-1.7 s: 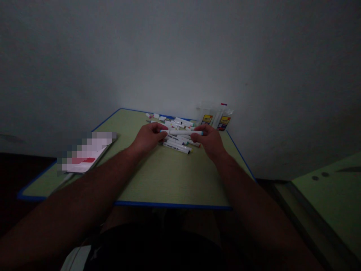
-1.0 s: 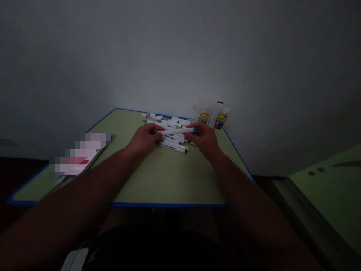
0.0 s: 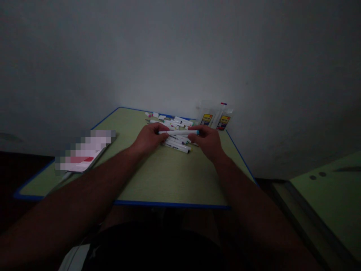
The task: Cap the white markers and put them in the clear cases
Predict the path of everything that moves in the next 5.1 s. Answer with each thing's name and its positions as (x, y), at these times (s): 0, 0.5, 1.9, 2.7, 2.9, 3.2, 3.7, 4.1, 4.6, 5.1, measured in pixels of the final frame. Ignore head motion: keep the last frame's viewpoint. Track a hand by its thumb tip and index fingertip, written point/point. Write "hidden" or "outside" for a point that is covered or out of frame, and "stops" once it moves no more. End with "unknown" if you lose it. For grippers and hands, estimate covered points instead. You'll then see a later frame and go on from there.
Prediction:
white marker with turquoise end: (179, 132) (178, 131) (176, 133) (178, 130) (177, 131) (176, 130) (177, 130) (172, 127) (164, 133) (174, 139)
left hand: (169, 136)/(168, 132) (169, 133)/(168, 130) (171, 135)/(169, 132) (169, 132)/(165, 126) (170, 131)/(165, 127) (168, 129)/(164, 126) (169, 128)/(167, 123) (171, 128)/(169, 124) (173, 126)/(171, 129) (176, 141)/(179, 135)

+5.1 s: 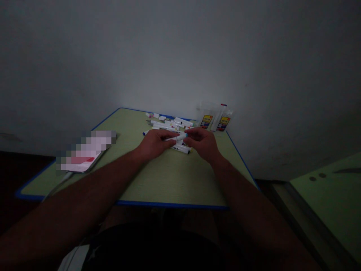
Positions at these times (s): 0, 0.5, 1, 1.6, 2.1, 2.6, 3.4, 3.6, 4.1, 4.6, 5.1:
white marker with turquoise end: (174, 140) (183, 131) (193, 127) (239, 98) (238, 101) (228, 113) (225, 115) stops
left hand: (176, 142)/(180, 136) (171, 137)/(173, 132) (171, 134)/(173, 129) (168, 135)/(173, 134) (168, 135)/(173, 136) (170, 137)/(173, 138) stops
right hand: (183, 139)/(184, 134) (199, 127)/(200, 126) (209, 121)/(212, 120) (259, 88)/(266, 86) (251, 92)/(254, 86) (233, 106)/(234, 103) unknown

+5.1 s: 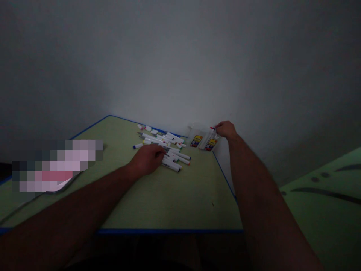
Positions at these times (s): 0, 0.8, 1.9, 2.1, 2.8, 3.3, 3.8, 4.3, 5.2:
white marker with black end: (169, 165) (169, 165) (169, 165) (169, 165) (168, 165) (166, 166) (167, 164) (178, 158) (188, 152)
left hand: (163, 153)/(166, 155) (162, 153)/(165, 154) (133, 135)/(134, 133) (133, 136)/(135, 134) (135, 137)/(137, 135) (135, 137)/(138, 136) (136, 137)/(138, 136) (139, 138)/(139, 138) (167, 137)/(168, 135)
right hand: (217, 130)/(215, 129) (220, 124)/(218, 123) (184, 157)/(180, 156) (180, 160)/(176, 158) (175, 168)/(172, 164) (172, 172)/(169, 167) (174, 169)/(169, 164) (179, 159)/(176, 156) (185, 154)/(183, 154)

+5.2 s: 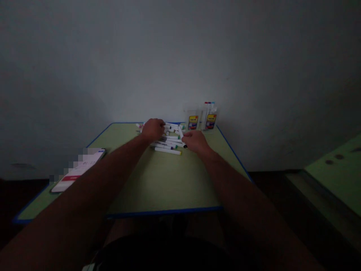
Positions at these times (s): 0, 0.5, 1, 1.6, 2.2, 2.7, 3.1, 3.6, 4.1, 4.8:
white marker with black end: (182, 135) (181, 134) (179, 133) (172, 135) (172, 136) (171, 136) (171, 137) (170, 137) (166, 147) (164, 149)
small white marker cap: hidden hidden (163, 125) (149, 136) (151, 136) (149, 137) (149, 135) (148, 134) (144, 134) (147, 135)
left hand: (163, 127)/(165, 125) (168, 129)/(170, 126) (163, 126)/(164, 124) (153, 138)/(151, 135) (154, 138)/(153, 135) (148, 136)/(149, 130) (150, 136)/(150, 130) (149, 136)/(148, 130) (144, 134)/(143, 129) (148, 136)/(146, 132)
right hand: (183, 140)/(181, 140) (182, 139)/(181, 139) (180, 139)/(180, 135) (174, 141)/(173, 137) (174, 143)/(173, 137) (174, 143)/(172, 138) (174, 144)/(172, 138) (174, 144)/(172, 139) (171, 152)/(168, 148) (171, 154)/(166, 150)

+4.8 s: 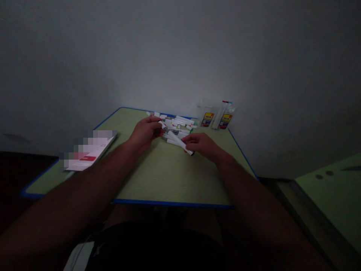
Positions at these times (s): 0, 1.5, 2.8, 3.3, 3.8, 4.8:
white marker with black end: (179, 142) (181, 137) (183, 135) (179, 133) (181, 135) (183, 135)
small white marker cap: (162, 125) (166, 127) (172, 127) (166, 126) (164, 129) (167, 128)
left hand: (164, 126)/(162, 121) (166, 128)/(163, 122) (175, 131)/(171, 125) (171, 130)/(168, 126) (170, 131)/(168, 128) (174, 134)/(172, 127)
right hand: (185, 148)/(180, 143) (188, 140)/(184, 137) (188, 140)/(186, 138) (187, 138)/(188, 136) (189, 129)/(186, 135) (190, 137)/(188, 135)

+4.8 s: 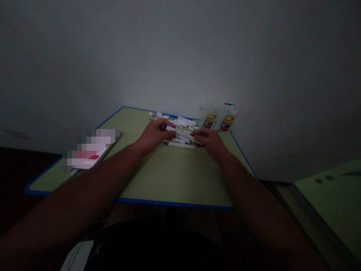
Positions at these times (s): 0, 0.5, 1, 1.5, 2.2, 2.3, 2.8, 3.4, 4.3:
white marker with black end: (186, 136) (182, 131) (181, 132) (182, 131) (177, 126) (173, 127) (172, 133) (182, 139) (203, 123)
small white marker cap: (170, 129) (165, 129) (164, 130) (165, 129) (162, 117) (161, 115) (181, 120) hidden hidden
left hand: (177, 135)/(174, 128) (176, 134)/(172, 128) (177, 134)/(173, 131) (176, 133)/(172, 129) (172, 125)/(172, 125) (172, 124)/(171, 125) (177, 130)/(179, 131) (182, 142)/(183, 138) (174, 134)/(176, 132)
right hand: (192, 138)/(191, 136) (194, 133)/(196, 131) (192, 134)/(195, 133) (193, 132)/(196, 130) (189, 136)/(194, 134) (188, 136)/(192, 137) (190, 134)/(193, 134) (188, 139)/(190, 133) (219, 117)/(221, 116)

